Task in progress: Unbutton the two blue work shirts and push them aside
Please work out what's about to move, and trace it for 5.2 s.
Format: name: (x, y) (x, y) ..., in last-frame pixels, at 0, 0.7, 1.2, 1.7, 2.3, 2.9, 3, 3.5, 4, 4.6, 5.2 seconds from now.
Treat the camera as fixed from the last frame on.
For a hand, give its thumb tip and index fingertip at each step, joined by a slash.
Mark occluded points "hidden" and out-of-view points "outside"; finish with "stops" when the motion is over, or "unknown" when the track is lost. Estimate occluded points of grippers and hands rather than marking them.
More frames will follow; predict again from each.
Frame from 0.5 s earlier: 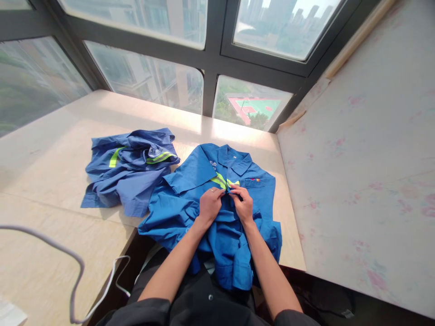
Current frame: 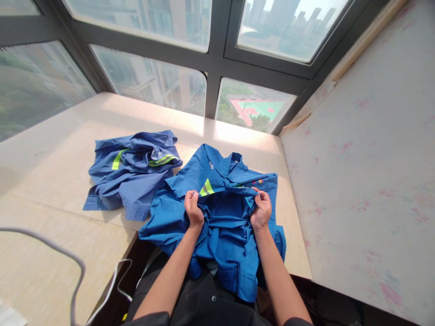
bright blue work shirt: (221, 214) (220, 216) (218, 220) stops
left hand: (195, 193)/(198, 197) (221, 198)/(224, 193) (227, 197)/(222, 192) (223, 195)/(222, 199) (222, 195)/(222, 199) (220, 194)/(220, 199) (221, 195)/(221, 199) (220, 196)/(220, 198) (218, 196)/(221, 196) (204, 189)/(206, 193) (198, 224)/(205, 205)
right hand: (256, 194)/(258, 194) (229, 196)/(220, 190) (230, 194)/(230, 197) (231, 191)/(230, 192) (227, 191)/(224, 190) (224, 194)/(220, 192) (225, 193)/(220, 193) (226, 193)/(222, 195) (224, 195)/(220, 196) (247, 187)/(244, 185) (253, 192)/(248, 192)

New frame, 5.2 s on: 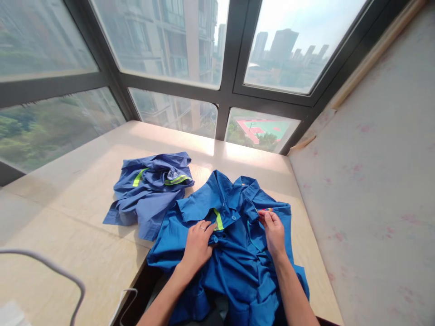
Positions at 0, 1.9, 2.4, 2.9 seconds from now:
bright blue work shirt: (232, 244) (144, 185) (151, 181) (132, 170)
purplish blue work shirt: (151, 190) (151, 190) (153, 210) (132, 194)
left hand: (211, 244)/(217, 225) (151, 158)/(153, 149) (160, 195)/(159, 175) (141, 182)/(136, 165)

